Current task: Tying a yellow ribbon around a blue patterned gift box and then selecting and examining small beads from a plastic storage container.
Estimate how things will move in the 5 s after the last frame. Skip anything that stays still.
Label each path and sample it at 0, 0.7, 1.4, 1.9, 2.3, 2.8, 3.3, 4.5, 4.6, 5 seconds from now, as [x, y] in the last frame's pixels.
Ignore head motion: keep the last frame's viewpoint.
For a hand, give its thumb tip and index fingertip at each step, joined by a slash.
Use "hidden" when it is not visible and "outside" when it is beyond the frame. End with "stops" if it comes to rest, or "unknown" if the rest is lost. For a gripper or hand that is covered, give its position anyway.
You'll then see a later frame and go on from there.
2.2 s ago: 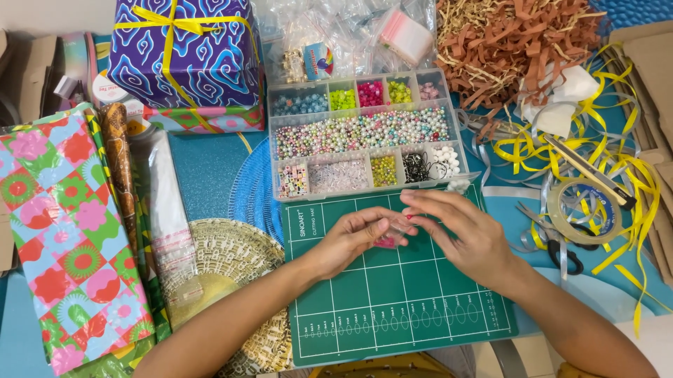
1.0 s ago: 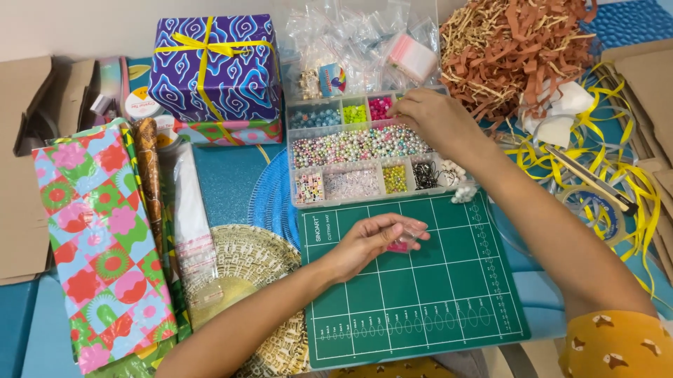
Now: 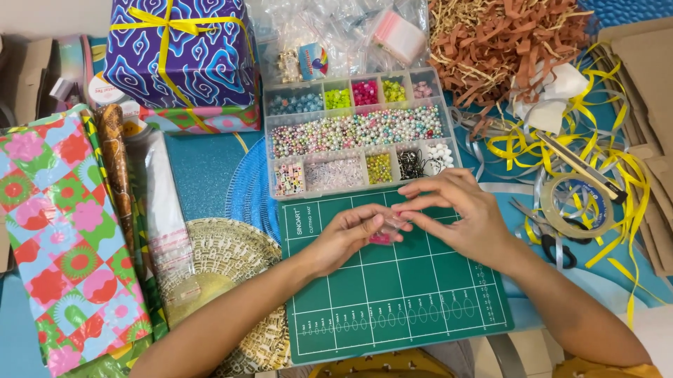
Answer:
right hand: [406, 213]/[403, 197] [397, 149]/[389, 149] [356, 107]/[355, 114] [357, 113]/[359, 111] [374, 96]/[369, 90] [368, 104]/[371, 109] [369, 108]/[370, 104] [400, 211]/[391, 201] stops

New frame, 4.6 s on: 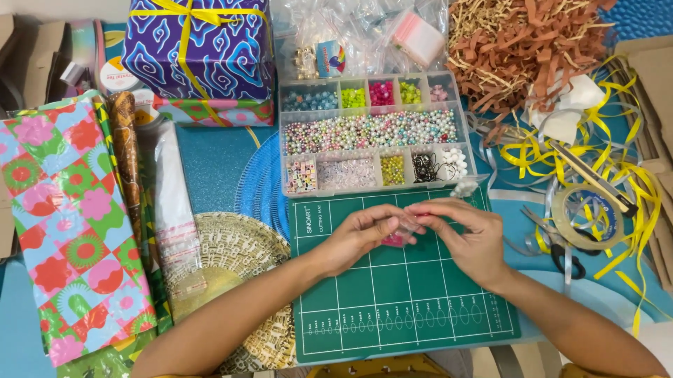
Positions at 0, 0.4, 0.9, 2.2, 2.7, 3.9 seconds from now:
right hand: [419, 219]/[412, 209] [418, 216]/[408, 206] [417, 216]/[406, 199] [418, 214]/[397, 203] [422, 215]/[395, 202] [389, 99]/[390, 106]

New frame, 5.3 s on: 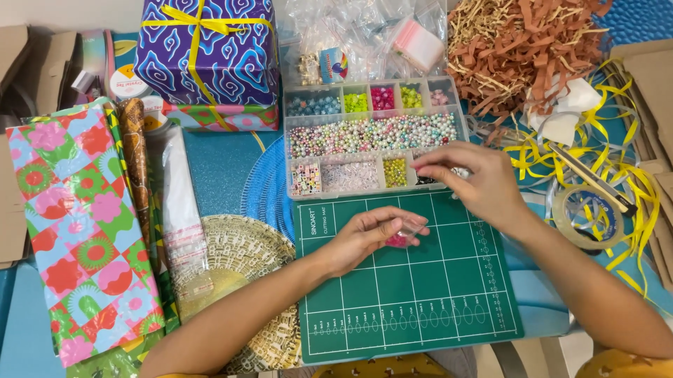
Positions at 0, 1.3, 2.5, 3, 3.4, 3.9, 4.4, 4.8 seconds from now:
pinch of pink beads: [416, 168] [421, 211] [426, 210] [421, 211] [417, 211] [418, 213] hidden hidden
right hand: [419, 169]/[416, 163] [426, 213]/[416, 203] [425, 213]/[425, 194] [422, 211]/[414, 187] [421, 212]/[410, 184] [421, 215]/[412, 186] [432, 202]/[414, 187] [401, 105]/[398, 109]

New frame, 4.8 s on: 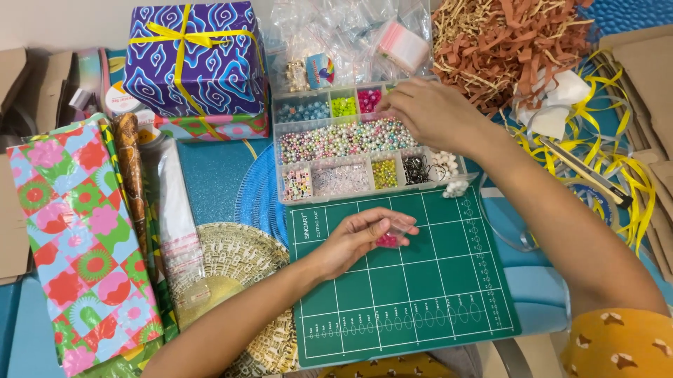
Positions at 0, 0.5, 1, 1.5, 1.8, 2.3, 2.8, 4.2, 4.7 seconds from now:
pinch of pink beads: hidden hidden hidden hidden hidden [371, 103] [400, 215] [408, 216] [407, 217]
right hand: [386, 107]/[384, 111] [372, 111]/[377, 113] [367, 113]/[376, 115] [377, 114]/[372, 113] [379, 112]/[374, 111] [376, 103]/[371, 102] [405, 214]/[398, 207] [414, 215]/[409, 208] [413, 220]/[412, 211]

